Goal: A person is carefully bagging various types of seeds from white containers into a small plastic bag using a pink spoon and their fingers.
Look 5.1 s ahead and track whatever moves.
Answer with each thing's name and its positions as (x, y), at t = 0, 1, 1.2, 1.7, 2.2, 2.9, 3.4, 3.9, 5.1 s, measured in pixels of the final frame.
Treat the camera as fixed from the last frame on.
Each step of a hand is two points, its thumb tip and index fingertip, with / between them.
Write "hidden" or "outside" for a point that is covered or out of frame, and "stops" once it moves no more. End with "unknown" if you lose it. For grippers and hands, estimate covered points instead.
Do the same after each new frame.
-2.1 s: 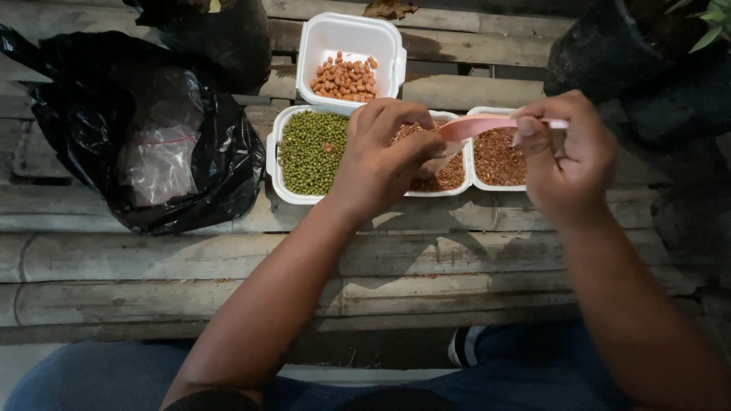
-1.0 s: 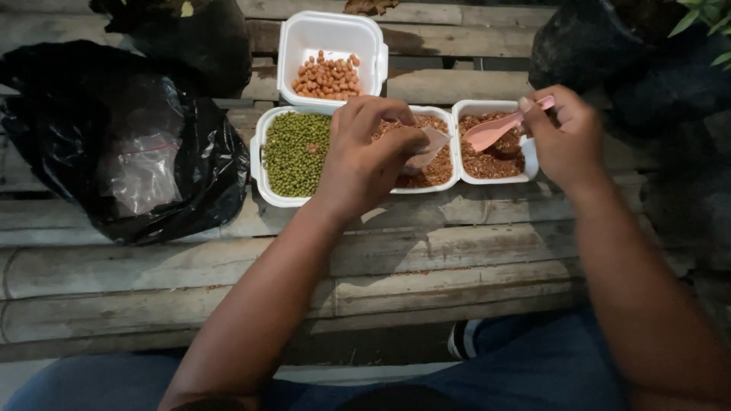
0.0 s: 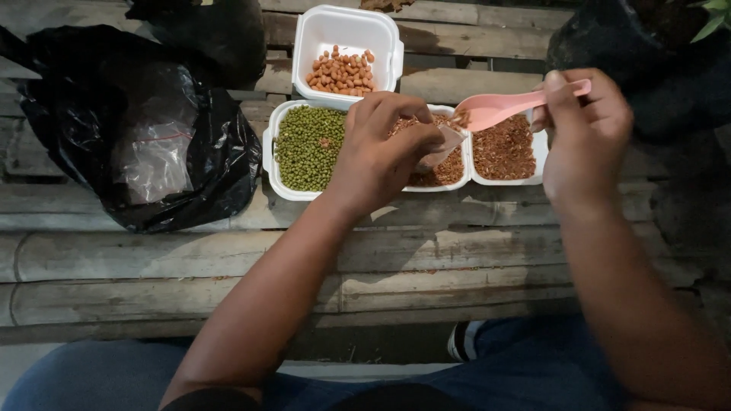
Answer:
pink plastic spoon: (516, 103) (536, 95) (538, 112) (529, 124) (520, 129) (537, 102) (513, 102) (495, 114) (519, 107)
right hand: (554, 77)/(549, 91) (567, 78)/(573, 80) (559, 89)/(563, 93) (551, 98)/(553, 106) (536, 104)/(537, 118) (564, 79)/(570, 86) (551, 73)/(544, 89) (524, 120)/(522, 115) (537, 88)/(538, 93)

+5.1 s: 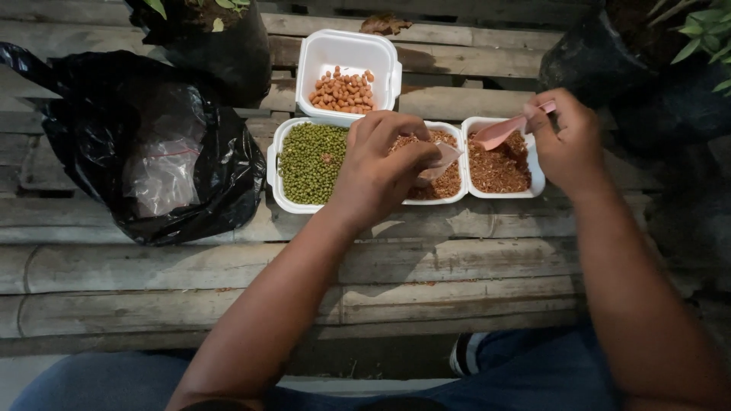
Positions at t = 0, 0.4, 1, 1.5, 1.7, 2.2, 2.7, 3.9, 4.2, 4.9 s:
pink plastic spoon: (513, 123) (527, 121) (549, 108) (515, 116) (506, 121) (497, 130) (531, 114) (492, 127) (523, 112) (518, 113)
right hand: (529, 106)/(530, 110) (548, 99)/(548, 107) (573, 85)/(584, 94) (550, 91)/(545, 105) (541, 95)/(536, 113) (527, 123)/(530, 126) (576, 100)/(575, 104) (522, 117)/(522, 122) (559, 103)/(559, 105) (548, 91)/(546, 104)

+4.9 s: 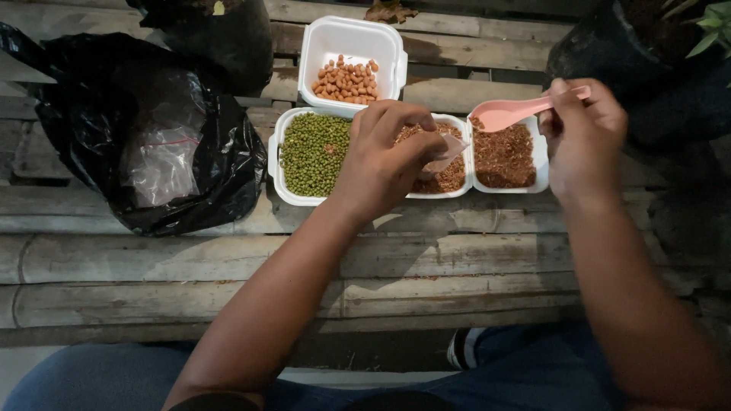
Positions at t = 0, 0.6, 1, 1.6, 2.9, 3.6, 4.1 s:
pink plastic spoon: (525, 107) (529, 106) (488, 128) (497, 123) (503, 121) (443, 127) (460, 121)
small clear plastic seed bag: (441, 154) (443, 154) (441, 156) (442, 157) (400, 136) (398, 113) (396, 119)
left hand: (440, 152)/(438, 142) (436, 149)/(439, 142) (443, 143)/(445, 141) (444, 151)/(442, 142) (379, 126)/(387, 128) (382, 97)/(390, 95) (370, 115)/(381, 104)
right hand: (557, 84)/(555, 98) (570, 93)/(567, 96) (512, 109)/(510, 117) (533, 121)/(533, 120) (528, 102)/(524, 103) (476, 98)/(463, 109) (501, 106)/(492, 107)

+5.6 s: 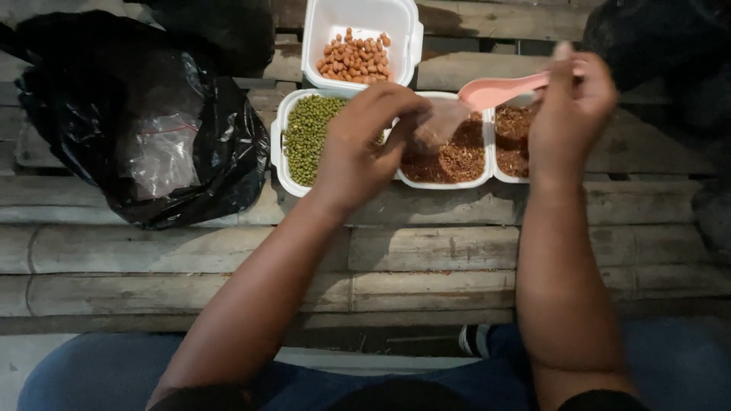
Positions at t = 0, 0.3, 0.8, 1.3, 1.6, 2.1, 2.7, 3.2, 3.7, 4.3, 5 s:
pink plastic spoon: (516, 85) (534, 84) (498, 107) (520, 83) (491, 101) (514, 90) (509, 96) (517, 98) (529, 88) (508, 94) (512, 90)
left hand: (411, 129)/(426, 106) (432, 126)/(438, 109) (425, 122)/(430, 109) (414, 119)/(422, 102) (408, 108)/(415, 97) (408, 115)/(420, 101) (418, 122)/(429, 107) (417, 117)/(424, 104) (402, 123)/(421, 100) (409, 114)/(417, 104) (422, 123)/(432, 112)
right hand: (565, 49)/(549, 68) (601, 55)/(570, 85) (548, 120)/(538, 116) (575, 62)/(560, 75) (525, 72)/(520, 80) (557, 47)/(544, 79) (568, 88)/(553, 92) (575, 111)/(558, 104) (581, 61)/(565, 76) (547, 51)/(536, 79) (576, 68)/(553, 82)

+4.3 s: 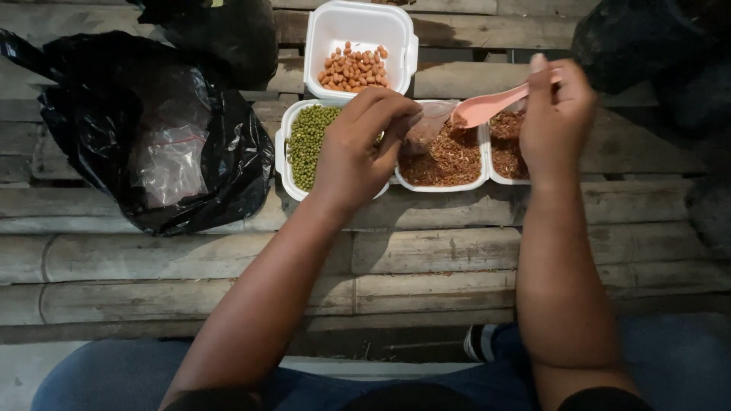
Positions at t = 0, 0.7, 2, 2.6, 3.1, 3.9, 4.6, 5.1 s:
pink plastic spoon: (503, 99) (505, 96) (502, 100) (486, 117) (537, 90) (531, 87) (502, 105) (521, 90)
small clear plastic seed bag: (423, 129) (433, 132) (425, 132) (433, 135) (433, 135) (434, 134) (433, 134) (439, 134)
left hand: (408, 120)/(416, 110) (421, 128)/(430, 117) (402, 135)/(418, 111) (425, 138)/(424, 112) (411, 131)/(424, 114) (423, 127)/(426, 112) (423, 126)/(425, 113) (423, 132)/(429, 116)
right hand: (538, 58)/(528, 85) (563, 73)/(543, 87) (535, 65)/(535, 87) (508, 73)/(504, 95) (602, 57)/(573, 87) (587, 62)/(572, 74) (525, 66)/(523, 85) (580, 57)/(558, 81)

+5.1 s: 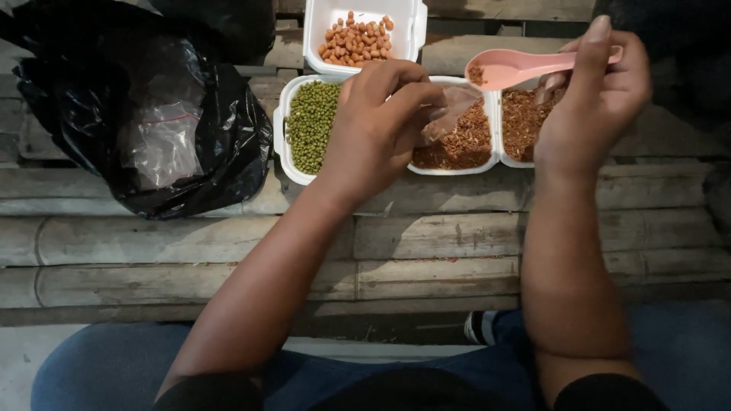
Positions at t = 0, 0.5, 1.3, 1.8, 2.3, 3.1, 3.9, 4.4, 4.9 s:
pink plastic spoon: (537, 65) (534, 73) (511, 82) (523, 71) (527, 67) (542, 63) (490, 90) (550, 60) (546, 62)
left hand: (429, 111)/(436, 93) (411, 115)/(433, 93) (412, 113)/(431, 89) (423, 110)/(438, 91) (427, 105)/(434, 90) (420, 109)/(437, 91) (430, 104)/(434, 95) (422, 108)/(434, 93) (408, 116)/(433, 91)
right hand: (605, 27)/(577, 56) (594, 94)/(576, 80) (548, 36)/(533, 62) (594, 49)/(570, 64) (582, 40)/(569, 49) (619, 38)/(591, 59) (506, 49)/(502, 73) (624, 33)/(597, 56) (612, 27)/(594, 49)

